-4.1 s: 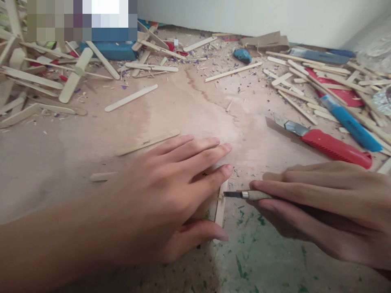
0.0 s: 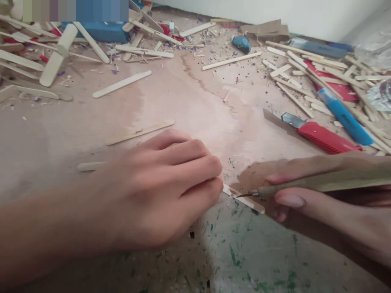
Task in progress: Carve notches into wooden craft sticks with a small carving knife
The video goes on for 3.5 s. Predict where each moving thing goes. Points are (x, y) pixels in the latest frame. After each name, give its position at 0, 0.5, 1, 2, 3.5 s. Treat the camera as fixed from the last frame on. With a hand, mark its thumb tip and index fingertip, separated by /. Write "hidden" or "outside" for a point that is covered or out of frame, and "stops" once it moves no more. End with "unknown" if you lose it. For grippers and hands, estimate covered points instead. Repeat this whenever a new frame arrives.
wooden-handled carving knife: hidden (283, 186) (281, 197) (279, 200) (284, 194)
left hand: (208, 184)/(199, 199) (212, 177)/(197, 200) (216, 178)/(200, 200) (214, 166)/(202, 199) unknown

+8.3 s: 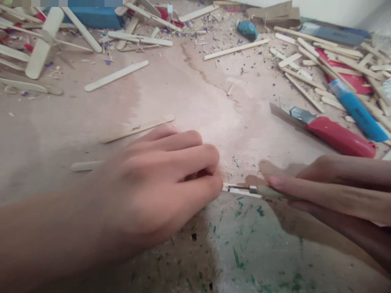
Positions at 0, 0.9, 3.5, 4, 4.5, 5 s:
wooden-handled carving knife: hidden hidden hidden (271, 184) (282, 196) (280, 188)
left hand: (216, 167)/(206, 190) (213, 167)/(201, 193) (211, 174)/(216, 193) (214, 169)/(209, 194) (213, 170)/(207, 192) (219, 184)/(204, 203)

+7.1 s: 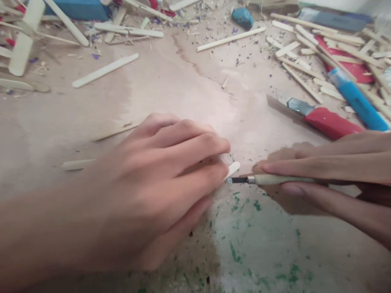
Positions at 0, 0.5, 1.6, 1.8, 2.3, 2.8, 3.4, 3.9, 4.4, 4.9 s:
wooden-handled carving knife: (275, 179) (274, 177) (274, 178) (274, 178) (274, 177) (273, 177) (274, 178) (277, 182) (272, 190) (272, 188)
notched wooden craft stick: (225, 175) (216, 185) (224, 178) (230, 170) (215, 189) (214, 193) (216, 194) (217, 194) (223, 186) (224, 186)
left hand: (214, 184)/(223, 181) (210, 183)/(212, 185) (214, 183)/(226, 177) (207, 183)/(228, 179) (211, 185)/(227, 175) (205, 174)/(217, 176) (207, 170)/(213, 182) (209, 170)/(212, 180) (214, 169)/(208, 184) (207, 164)/(199, 185)
right hand: (285, 189)/(257, 175) (281, 188)/(257, 176) (283, 186)/(257, 176) (280, 186)/(255, 176) (281, 186)/(256, 177) (281, 186)/(258, 177) (267, 201)/(256, 179) (286, 189)/(258, 174) (298, 195)/(253, 171) (319, 191)/(259, 170)

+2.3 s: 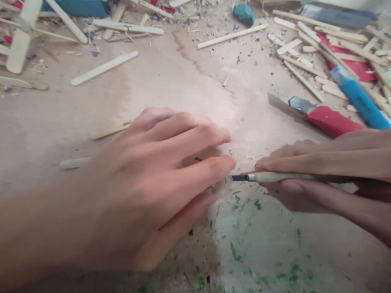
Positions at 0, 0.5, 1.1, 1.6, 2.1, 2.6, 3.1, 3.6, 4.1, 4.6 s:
wooden-handled carving knife: (275, 177) (274, 176) (275, 177) (278, 182) (274, 189) (273, 187) (275, 187) (275, 190) (272, 191) (270, 185)
notched wooden craft stick: (216, 188) (215, 193) (216, 193) (218, 193) (224, 185) stops
left hand: (212, 184)/(227, 174) (205, 173)/(218, 175) (208, 170)/(213, 181) (210, 170)/(212, 180) (214, 169)/(208, 183) (208, 163)/(199, 184) (205, 163)/(200, 184) (202, 159)/(194, 185) (201, 163)/(194, 188) (203, 162)/(196, 191)
right hand: (282, 186)/(257, 177) (282, 185)/(259, 177) (268, 200)/(257, 178) (287, 188)/(259, 173) (299, 194)/(254, 171) (321, 190)/(260, 169) (317, 184)/(256, 183) (319, 195)/(261, 188) (307, 197)/(256, 179) (280, 190)/(246, 179)

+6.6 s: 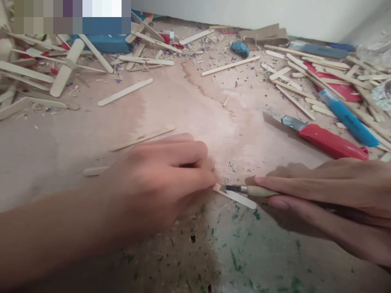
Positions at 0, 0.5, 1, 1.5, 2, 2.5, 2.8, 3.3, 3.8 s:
wooden-handled carving knife: (266, 193) (260, 195) (260, 194) (261, 194) (263, 193) (262, 197) (270, 197) (275, 194) (280, 186)
notched wooden craft stick: (223, 191) (222, 192) (223, 192) (222, 192) (223, 192) (221, 192) (221, 191) (222, 189) (225, 182)
left hand: (212, 172)/(197, 198) (212, 173)/(204, 195) (215, 175)/(203, 195) (214, 171)/(201, 195) (213, 173)/(197, 199) (207, 171)/(195, 199) (205, 172)/(195, 198) (204, 172)/(197, 201) (208, 172)/(207, 192)
right hand: (278, 206)/(244, 190) (268, 206)/(239, 191) (270, 205)/(242, 188) (273, 205)/(243, 188) (275, 199)/(242, 185) (289, 200)/(246, 188) (302, 197)/(254, 192) (303, 205)/(267, 169) (302, 188)/(262, 173)

